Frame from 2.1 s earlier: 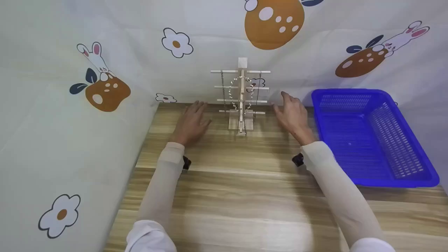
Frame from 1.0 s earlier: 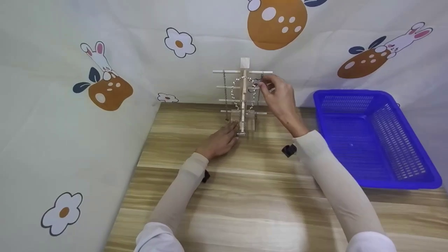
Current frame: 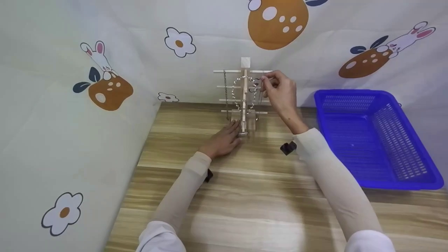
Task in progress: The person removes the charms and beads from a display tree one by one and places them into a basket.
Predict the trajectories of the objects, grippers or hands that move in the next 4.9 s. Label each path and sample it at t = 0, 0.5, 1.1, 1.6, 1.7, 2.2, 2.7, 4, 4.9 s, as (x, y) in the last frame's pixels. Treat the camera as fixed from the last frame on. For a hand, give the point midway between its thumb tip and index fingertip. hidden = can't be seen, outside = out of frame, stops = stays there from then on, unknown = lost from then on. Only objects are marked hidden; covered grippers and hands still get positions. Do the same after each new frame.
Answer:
thin chain necklace with small pendant: (260, 96) (261, 95) (262, 94) (268, 91) (270, 91) (283, 90) (297, 85) (350, 75) (369, 90)
right hand: (259, 79) (262, 78) (264, 73) (274, 65) (276, 64) (290, 62) (308, 54) (374, 34) (391, 59)

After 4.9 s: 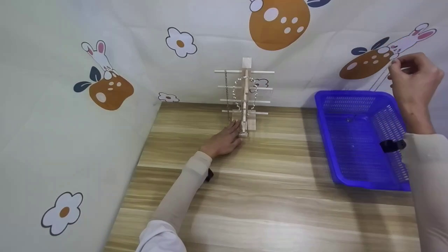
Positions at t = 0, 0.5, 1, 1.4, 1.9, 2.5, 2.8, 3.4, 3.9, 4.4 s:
thin chain necklace with small pendant: (370, 92) (362, 105) (354, 117) (350, 121) (347, 122) (346, 124) (342, 127) stops
right hand: (392, 60) (385, 79) (372, 94) (366, 96) (362, 96) (362, 99) (358, 107) (352, 105) (315, 95) (266, 88)

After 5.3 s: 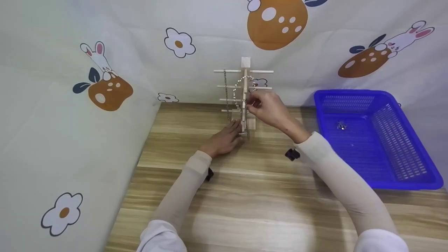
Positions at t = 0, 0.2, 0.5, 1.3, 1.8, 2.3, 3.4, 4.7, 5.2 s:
silver chain necklace with pearl bar: (244, 121) (244, 121) (244, 121) (245, 120) (244, 121) (248, 121) (276, 103) (313, 90) (330, 90)
right hand: (244, 107) (243, 108) (244, 106) (245, 105) (245, 106) (246, 105) (280, 83) (323, 67) (344, 66)

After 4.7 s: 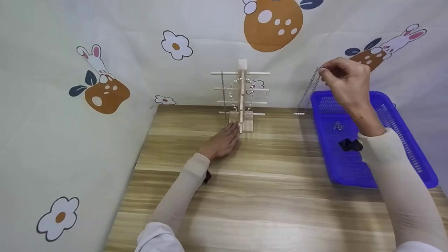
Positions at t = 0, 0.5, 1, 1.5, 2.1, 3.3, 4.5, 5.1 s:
silver chain necklace with pearl bar: (309, 91) (326, 91) (341, 91) (354, 93) (365, 101) (356, 125) stops
right hand: (319, 69) (340, 67) (357, 69) (370, 72) (382, 83) (368, 120) (344, 101) (306, 94)

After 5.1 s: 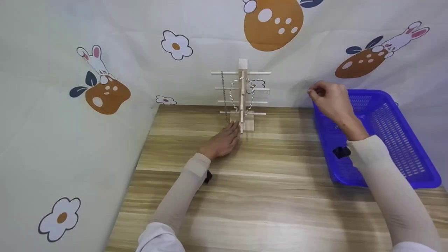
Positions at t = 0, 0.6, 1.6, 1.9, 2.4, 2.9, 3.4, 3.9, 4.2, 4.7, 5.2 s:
white beaded necklace: (242, 96) (242, 96) (242, 96) (242, 96) (241, 98) (240, 99) (238, 102) (241, 103) (245, 103) (266, 95) (297, 88)
right hand: (306, 93) (278, 89) (245, 83) (244, 83) (244, 84) (245, 84) (244, 87) (245, 88) (250, 86) (276, 77) (309, 68)

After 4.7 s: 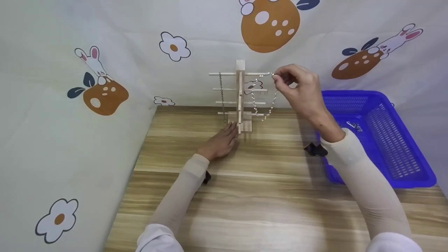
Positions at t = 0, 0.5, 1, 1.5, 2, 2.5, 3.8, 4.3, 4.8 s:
white beaded necklace: (264, 96) (294, 89) (328, 83) (363, 77) (355, 94) (338, 113) (347, 126) stops
right hand: (273, 78) (306, 69) (345, 63) (387, 55) (373, 79) (350, 102) (369, 120) (369, 120) (359, 111)

